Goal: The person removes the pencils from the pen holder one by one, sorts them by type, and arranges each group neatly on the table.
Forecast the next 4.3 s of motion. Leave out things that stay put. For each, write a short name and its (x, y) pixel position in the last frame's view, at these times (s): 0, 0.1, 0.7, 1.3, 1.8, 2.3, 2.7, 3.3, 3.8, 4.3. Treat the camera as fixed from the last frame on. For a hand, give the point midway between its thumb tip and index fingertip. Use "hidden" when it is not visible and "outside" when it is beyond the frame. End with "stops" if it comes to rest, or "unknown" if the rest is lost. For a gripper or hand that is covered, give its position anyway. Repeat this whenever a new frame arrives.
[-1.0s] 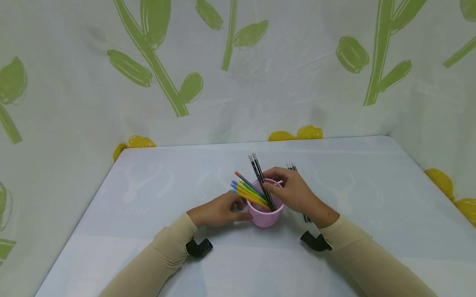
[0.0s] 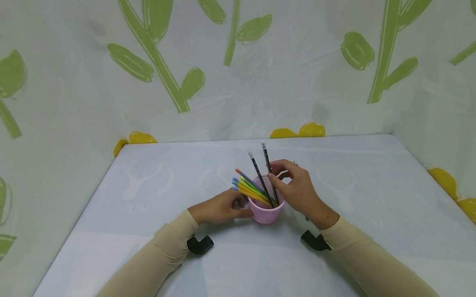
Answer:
black striped pencil: (271, 174) (271, 174) (281, 161) (308, 155) (311, 165) (310, 168) (310, 173) (309, 180) (310, 185) (312, 189)
right hand: (267, 172) (268, 171) (278, 162) (306, 150) (306, 156) (306, 159) (306, 166) (303, 174) (305, 178) (306, 181)

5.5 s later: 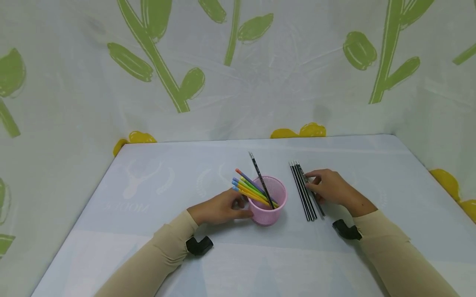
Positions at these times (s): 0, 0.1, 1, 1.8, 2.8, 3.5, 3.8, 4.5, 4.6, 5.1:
right hand: (305, 182) (305, 181) (304, 182) (295, 173) (264, 169) (257, 178) (257, 178) (259, 178) stops

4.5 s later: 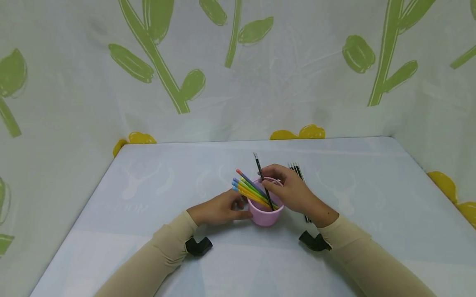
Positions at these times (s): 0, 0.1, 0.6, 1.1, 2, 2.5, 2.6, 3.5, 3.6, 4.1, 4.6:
black striped pencil: (264, 181) (265, 182) (266, 180) (268, 178) (285, 162) (307, 157) (308, 159) (314, 177) (314, 179) (316, 186) (313, 191)
right hand: (259, 179) (259, 179) (261, 177) (263, 173) (282, 160) (304, 153) (307, 153) (311, 163) (312, 166) (311, 174) (307, 180)

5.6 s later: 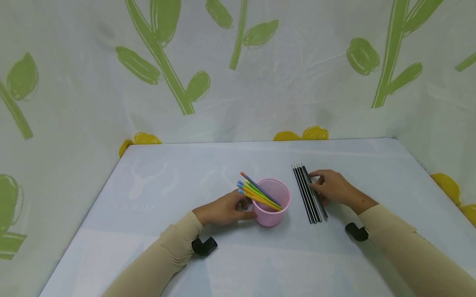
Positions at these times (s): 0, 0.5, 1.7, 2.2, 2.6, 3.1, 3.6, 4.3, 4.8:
left hand: (255, 209) (255, 209) (255, 209) (256, 208) (255, 209) (255, 209) (247, 201) (251, 186) (250, 183)
right hand: (309, 181) (308, 180) (279, 188) (276, 197) stops

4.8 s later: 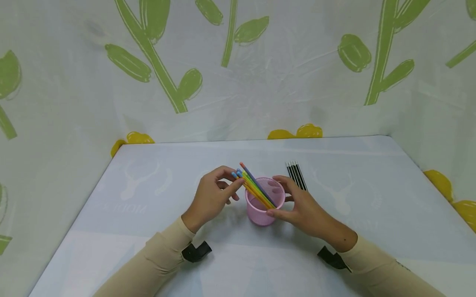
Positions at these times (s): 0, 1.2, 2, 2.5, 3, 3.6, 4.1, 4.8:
yellow pencil with blue cap: (253, 193) (227, 178) (222, 194) (221, 203) (222, 206) (221, 209) stops
left hand: (242, 180) (209, 154) (219, 163) (223, 177) (224, 181) (224, 186) (224, 188) (228, 180)

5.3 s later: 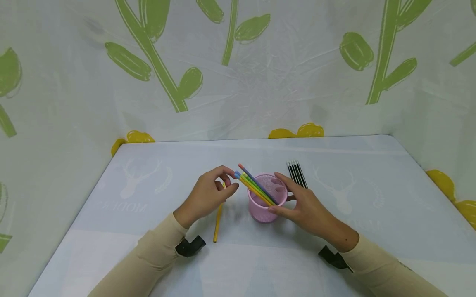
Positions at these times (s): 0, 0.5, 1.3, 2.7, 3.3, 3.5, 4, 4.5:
yellow pencil with blue cap: (254, 191) (254, 190) (254, 190) (245, 185) (226, 179) (220, 179) (215, 198) (213, 207)
left hand: (236, 183) (240, 182) (242, 183) (231, 172) (209, 155) (206, 152) (215, 168) (220, 181)

